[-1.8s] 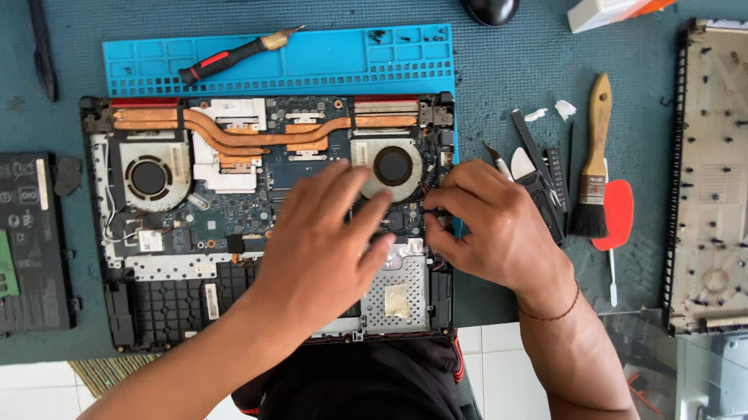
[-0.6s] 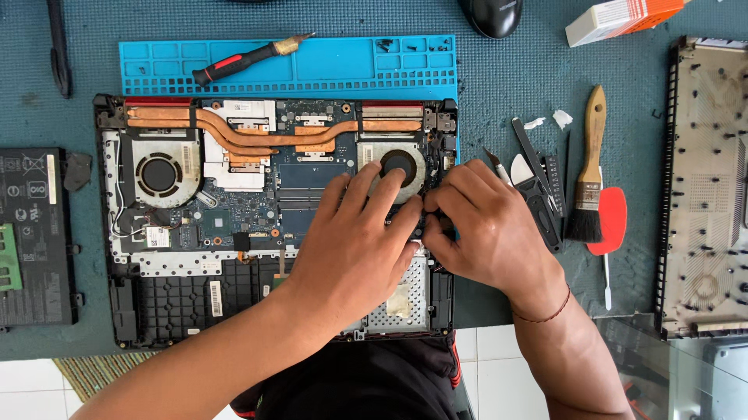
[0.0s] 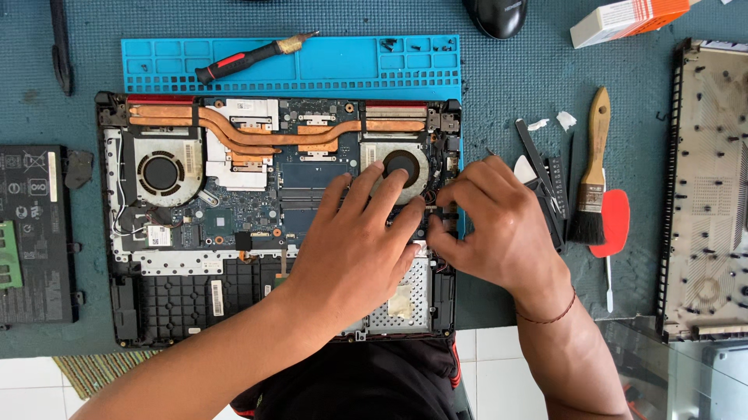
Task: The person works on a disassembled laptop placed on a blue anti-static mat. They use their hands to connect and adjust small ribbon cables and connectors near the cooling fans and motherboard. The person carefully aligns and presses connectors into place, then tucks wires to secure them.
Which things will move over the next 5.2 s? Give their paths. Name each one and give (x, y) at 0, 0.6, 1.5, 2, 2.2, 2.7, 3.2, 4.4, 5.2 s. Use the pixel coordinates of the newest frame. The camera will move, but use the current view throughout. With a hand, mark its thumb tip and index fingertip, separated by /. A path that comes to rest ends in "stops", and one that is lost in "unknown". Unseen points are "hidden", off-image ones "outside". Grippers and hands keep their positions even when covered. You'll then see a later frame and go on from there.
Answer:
left hand: (414, 247)/(416, 202) (427, 254)/(418, 215) (437, 258)/(423, 212) (435, 255)/(419, 218) (436, 241)/(426, 192) (438, 240)/(435, 185) (430, 244)/(416, 191) (423, 251)/(417, 194) (416, 248)/(410, 194)
right hand: (440, 207)/(442, 203) (439, 209)/(442, 207) (442, 208)/(442, 206) (460, 197)/(454, 164) (454, 188)/(440, 157) (456, 179)/(440, 161) (447, 172)/(445, 168) (449, 184)/(436, 160) (452, 171)/(438, 163)

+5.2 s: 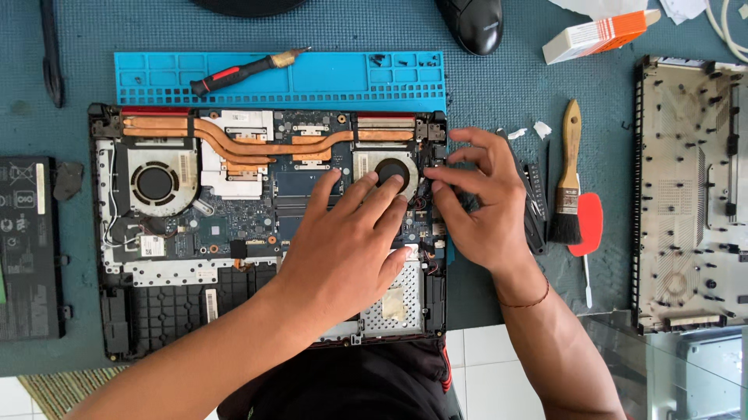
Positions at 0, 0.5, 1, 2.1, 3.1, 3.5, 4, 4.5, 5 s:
left hand: (408, 251)/(400, 199) (408, 252)/(400, 197) (379, 257)/(371, 212) (384, 232)/(387, 212) (371, 226)/(374, 229) (376, 228)/(377, 229) (380, 227)/(383, 228) (378, 223)/(381, 223) (368, 227)/(375, 215)
right hand: (440, 177)/(427, 170) (444, 193)/(416, 181) (463, 176)/(431, 162) (433, 196)/(428, 192) (438, 186)/(430, 174) (431, 177)/(433, 163) (432, 177)/(428, 170) (432, 173)/(433, 163) (427, 169)/(430, 165)

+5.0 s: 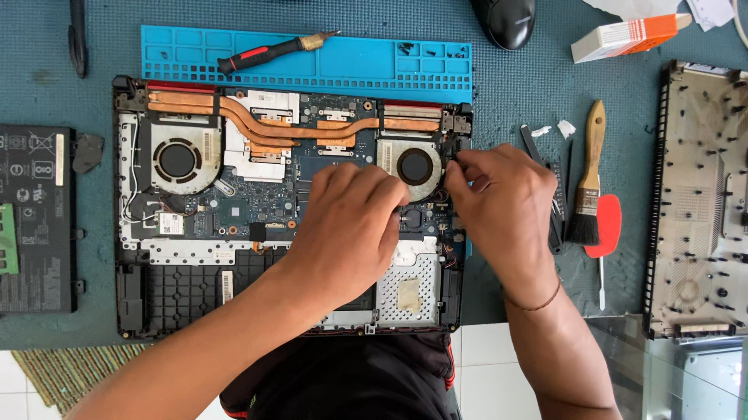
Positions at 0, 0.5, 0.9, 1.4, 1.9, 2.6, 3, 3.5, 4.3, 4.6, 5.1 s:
left hand: (392, 217)/(401, 205) (388, 232)/(388, 202) (404, 220)/(392, 210) (403, 219)/(396, 216) (400, 222)/(406, 211) (402, 219)/(408, 214) (399, 221)/(402, 217) (394, 218)/(397, 214) (399, 223)/(401, 215) (402, 221)/(397, 213) (423, 164)/(427, 156)
right hand: (454, 162)/(457, 158) (462, 164)/(461, 164) (454, 174)/(455, 177) (459, 169)/(457, 159) (456, 170)/(456, 165) (456, 167)/(456, 153) (449, 174)/(448, 158) (458, 160)/(457, 157) (459, 161)/(455, 150) (451, 172)/(448, 157) (458, 166)/(458, 156)

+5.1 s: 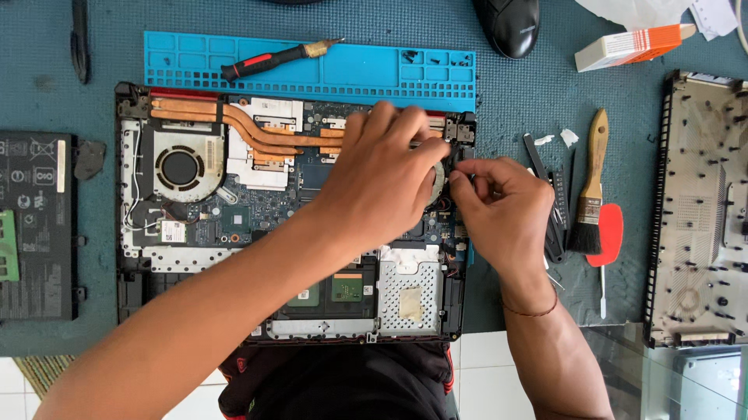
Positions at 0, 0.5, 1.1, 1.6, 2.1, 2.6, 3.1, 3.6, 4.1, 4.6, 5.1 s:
thin black laptop cable: (449, 183) (450, 180) (451, 183) (451, 186) (450, 188) (430, 219) (440, 203) (450, 187) (448, 188) stops
left hand: (426, 174)/(430, 165) (432, 142)/(442, 146) (437, 141)/(441, 156) (427, 151)/(436, 152) (387, 242)/(397, 211) (400, 242)/(389, 215) (396, 219)/(384, 215) (391, 233)/(370, 206) (405, 229)/(390, 217) (413, 210)/(404, 205) (407, 216)/(411, 212)
right hand: (461, 175)/(461, 166) (459, 177)/(451, 167) (461, 177)/(451, 166) (465, 187)/(450, 180) (463, 186)/(455, 181) (412, 212)/(409, 211) (408, 216)/(406, 216) (476, 168)/(469, 158) (457, 187)/(452, 182) (442, 217)/(449, 196) (453, 201)/(451, 200)

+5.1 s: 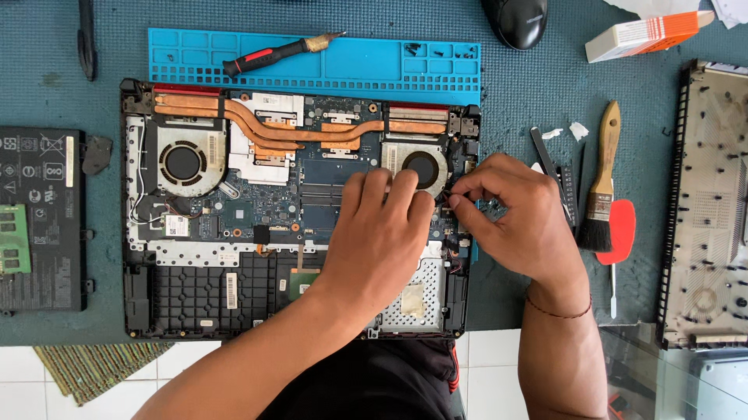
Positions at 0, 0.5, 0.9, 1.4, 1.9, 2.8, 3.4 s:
thin black laptop cable: (450, 188) (450, 189) (450, 187) (475, 189) (550, 201) (512, 191) (481, 189)
left hand: (409, 212)/(414, 208) (418, 202)/(423, 198) (429, 212)/(423, 208) (418, 233)/(402, 229) (413, 253)/(394, 251) (407, 257)/(400, 249) (396, 271)/(396, 226)
right hand: (456, 196)/(453, 195) (459, 203)/(455, 193) (461, 194)/(457, 189) (465, 197)/(470, 201) (532, 216)/(538, 221) (516, 197)/(519, 203) (484, 200)/(488, 204)

